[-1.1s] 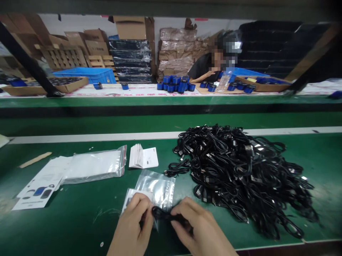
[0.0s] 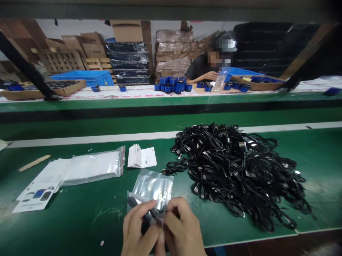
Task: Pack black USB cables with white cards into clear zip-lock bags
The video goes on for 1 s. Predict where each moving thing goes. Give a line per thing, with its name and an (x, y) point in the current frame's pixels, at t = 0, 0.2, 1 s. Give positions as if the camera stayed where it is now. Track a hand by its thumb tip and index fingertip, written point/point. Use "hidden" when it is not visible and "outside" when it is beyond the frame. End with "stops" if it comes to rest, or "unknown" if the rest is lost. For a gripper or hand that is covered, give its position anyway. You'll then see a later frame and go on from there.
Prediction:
clear zip-lock bag with card: (145, 213) (152, 230) (153, 232)
coiled black USB cable: (145, 212) (152, 231) (151, 235)
left hand: (153, 229)/(160, 238) (157, 231)/(153, 240) (147, 208)/(147, 221)
right hand: (168, 215)/(167, 218) (163, 229)/(163, 229) (164, 211)/(169, 222)

